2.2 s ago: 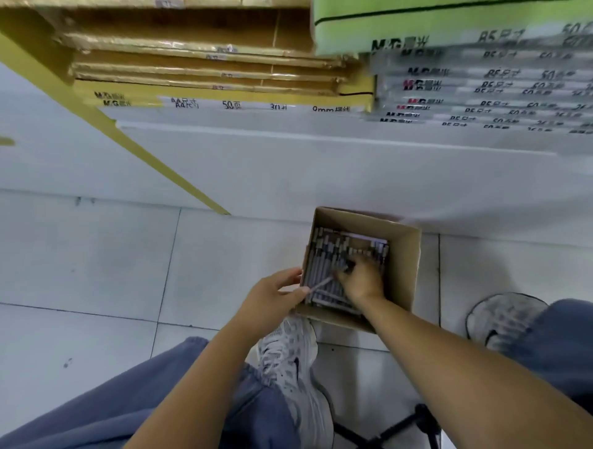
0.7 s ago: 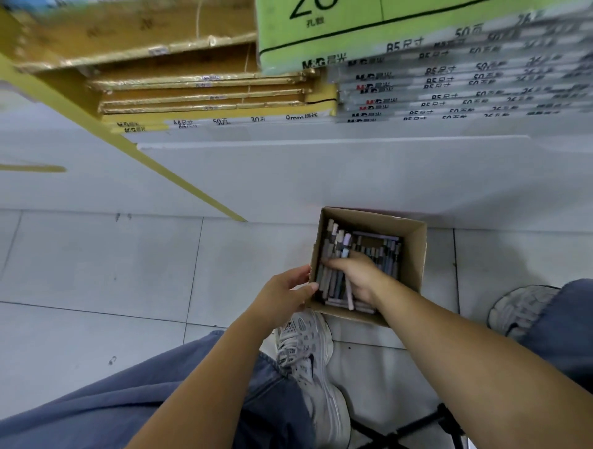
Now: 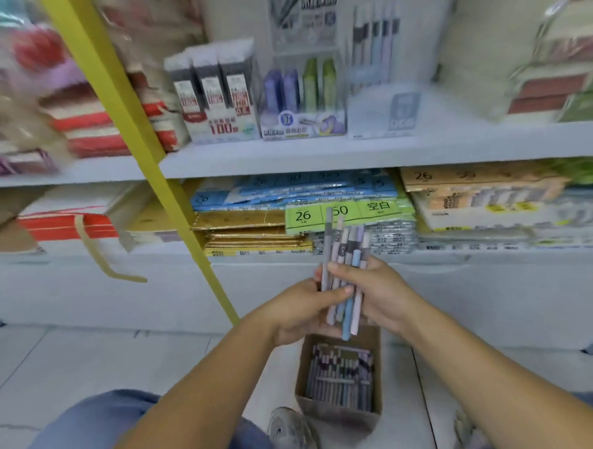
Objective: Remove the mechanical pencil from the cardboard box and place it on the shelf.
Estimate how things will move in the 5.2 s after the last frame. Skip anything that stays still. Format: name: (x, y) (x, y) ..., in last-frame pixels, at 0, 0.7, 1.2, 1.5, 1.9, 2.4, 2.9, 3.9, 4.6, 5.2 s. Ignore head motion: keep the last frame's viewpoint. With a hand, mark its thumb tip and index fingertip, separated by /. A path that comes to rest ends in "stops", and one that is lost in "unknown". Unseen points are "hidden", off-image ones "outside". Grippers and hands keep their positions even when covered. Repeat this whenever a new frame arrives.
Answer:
bunch of pastel mechanical pencils: (345, 274) (350, 32) (296, 24) (299, 38) (306, 46) (308, 48) (312, 41) (311, 51) (314, 52) (330, 30)
pale pink mechanical pencil: hidden (392, 47) outside outside (379, 21) (371, 38) (368, 23) stops
left hand: (353, 291)/(360, 289) (389, 53)/(390, 68) (325, 45)/(330, 63) (327, 54)/(336, 71) (334, 60)/(344, 78) (336, 64)/(346, 82) (344, 54)/(350, 74) (337, 68)/(349, 65) (339, 70)/(351, 64) (367, 51)/(376, 40)
right hand: (328, 267)/(323, 263) outside outside outside (381, 6)/outside (387, 13)/outside outside (393, 7)/outside (388, 28)/outside outside

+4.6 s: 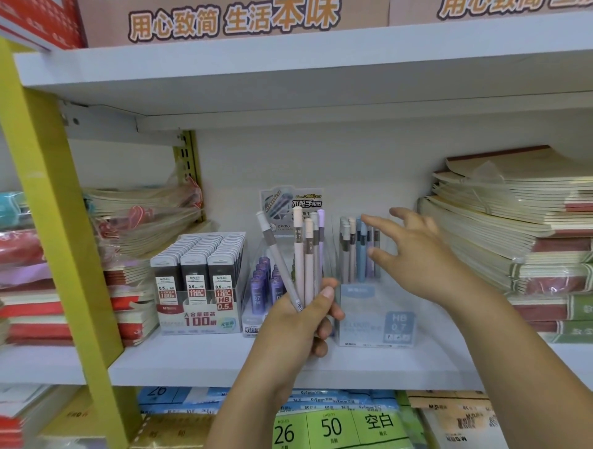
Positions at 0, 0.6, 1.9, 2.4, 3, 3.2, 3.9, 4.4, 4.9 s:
bunch of pastel mechanical pencils: (302, 268) (319, 267) (303, 270) (302, 269) (302, 267) (295, 271) stops
lavender mechanical pencil: hidden (351, 254) (372, 250) stops
gray mechanical pencil: hidden hidden hidden hidden (398, 217) (376, 238) (352, 252) (346, 254) (345, 255)
left hand: (327, 287)/(338, 282) (356, 293)/(363, 278) (330, 289)/(340, 273) (331, 290)/(342, 275) (331, 287)/(337, 285) (315, 282)/(330, 284) (314, 281)/(329, 282) (323, 285)/(340, 284) (321, 283)/(337, 289)
right hand: (369, 244)/(362, 213) (343, 238)/(343, 208) (380, 233)/(373, 209) (372, 218)/(360, 203) (413, 196)/(435, 165) (384, 215)/(393, 191) (348, 242)/(346, 221) (347, 229)/(338, 213) (369, 211)/(369, 199)

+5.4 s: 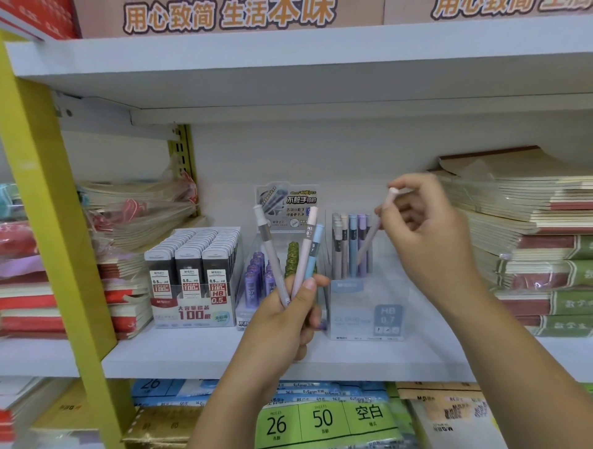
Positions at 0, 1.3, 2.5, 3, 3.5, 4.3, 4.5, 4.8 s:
pale pink mechanical pencil: (375, 227) (353, 245) hidden (345, 248) (345, 248) hidden hidden hidden
pale pink mechanical pencil: hidden hidden (325, 252) (390, 210) (357, 247) (346, 248) stops
light blue mechanical pencil: hidden hidden hidden hidden hidden hidden (328, 259) (385, 211)
left hand: (310, 276)/(331, 281) (307, 278)/(328, 280) (325, 285)/(346, 288) (309, 282)/(330, 288) (310, 283)/(331, 288) (311, 280)/(332, 282) (325, 279)/(347, 284) (308, 274)/(312, 295)
right hand: (384, 203)/(389, 187) (357, 225)/(356, 210) (335, 218)/(334, 203) (410, 180)/(416, 166) (357, 227)/(361, 213) (358, 216)/(347, 201) (325, 234)/(320, 218) (411, 175)/(427, 165)

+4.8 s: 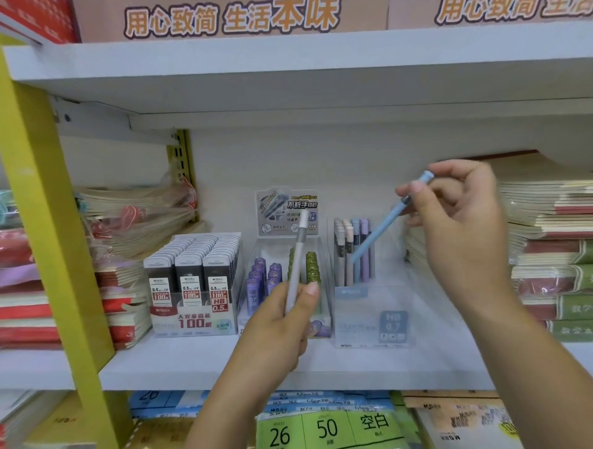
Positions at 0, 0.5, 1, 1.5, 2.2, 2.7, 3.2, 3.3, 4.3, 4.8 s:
bunch of pastel mechanical pencils: (296, 266) (302, 263) (319, 258) hidden hidden hidden hidden hidden hidden hidden
light blue mechanical pencil: (391, 217) (365, 249) (360, 256) (360, 256) hidden hidden hidden hidden hidden hidden
gray mechanical pencil: hidden hidden hidden (370, 229) (360, 254) (344, 258) hidden hidden hidden hidden
left hand: (312, 281)/(316, 302) (296, 275)/(316, 296) (313, 278)/(338, 289) (342, 285)/(341, 261) (344, 310)/(338, 267) (341, 304)/(337, 263) outside outside outside outside
right hand: (416, 180)/(432, 170) (363, 229)/(370, 219) (365, 233)/(354, 220) (394, 198)/(397, 180) (355, 240)/(363, 218) (349, 247)/(336, 221) outside outside outside outside

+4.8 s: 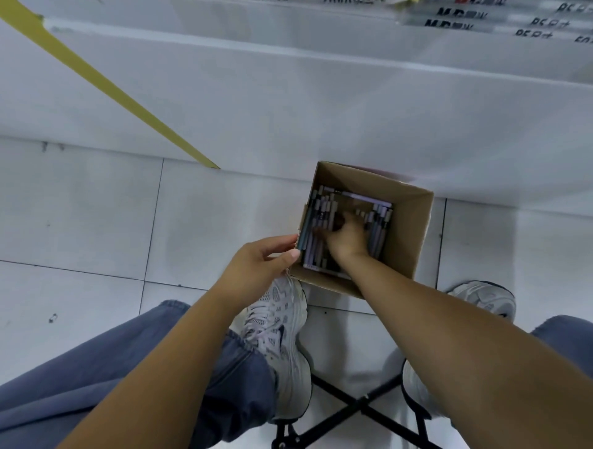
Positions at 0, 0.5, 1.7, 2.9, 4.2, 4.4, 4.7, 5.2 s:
bunch of lavender, blue and gray pencils: (324, 231) (316, 233) (348, 234) hidden hidden hidden hidden hidden
right hand: (314, 226)/(329, 214) (305, 226)/(318, 212) (337, 217)/(334, 208) unknown

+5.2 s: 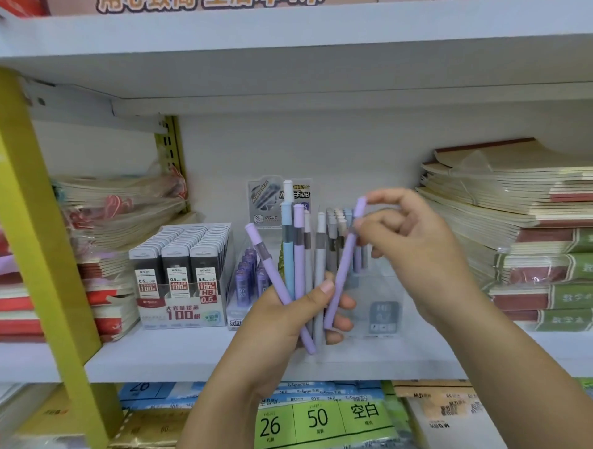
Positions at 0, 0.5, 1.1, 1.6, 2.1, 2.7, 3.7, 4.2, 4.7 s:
bunch of lavender, blue and gray pencils: (298, 268) (285, 266) (291, 270) (297, 269) (299, 266) (290, 268) (306, 270) (280, 264) (277, 251)
lavender mechanical pencil: (345, 263) (373, 233) (368, 243) (362, 240) stops
light gray mechanical pencil: hidden hidden hidden hidden (380, 226) (375, 242) hidden hidden (369, 232)
pale pink mechanical pencil: hidden hidden hidden hidden hidden hidden (327, 265) (364, 252) (345, 291)
left hand: (332, 288)/(346, 288) (316, 280)/(320, 302) (324, 279)/(328, 307) (332, 284)/(336, 304) (333, 284)/(343, 285) (316, 281)/(321, 296) (336, 285)/(338, 286) (315, 287)/(322, 285) (307, 270)/(314, 267)
right hand: (353, 217)/(360, 198) (377, 214)/(386, 205) (370, 227)/(369, 211) (376, 223)/(365, 204) (398, 191)/(409, 166) (374, 227)/(371, 212) (343, 228)/(338, 204) (376, 240)/(369, 228) (350, 297)/(325, 268)

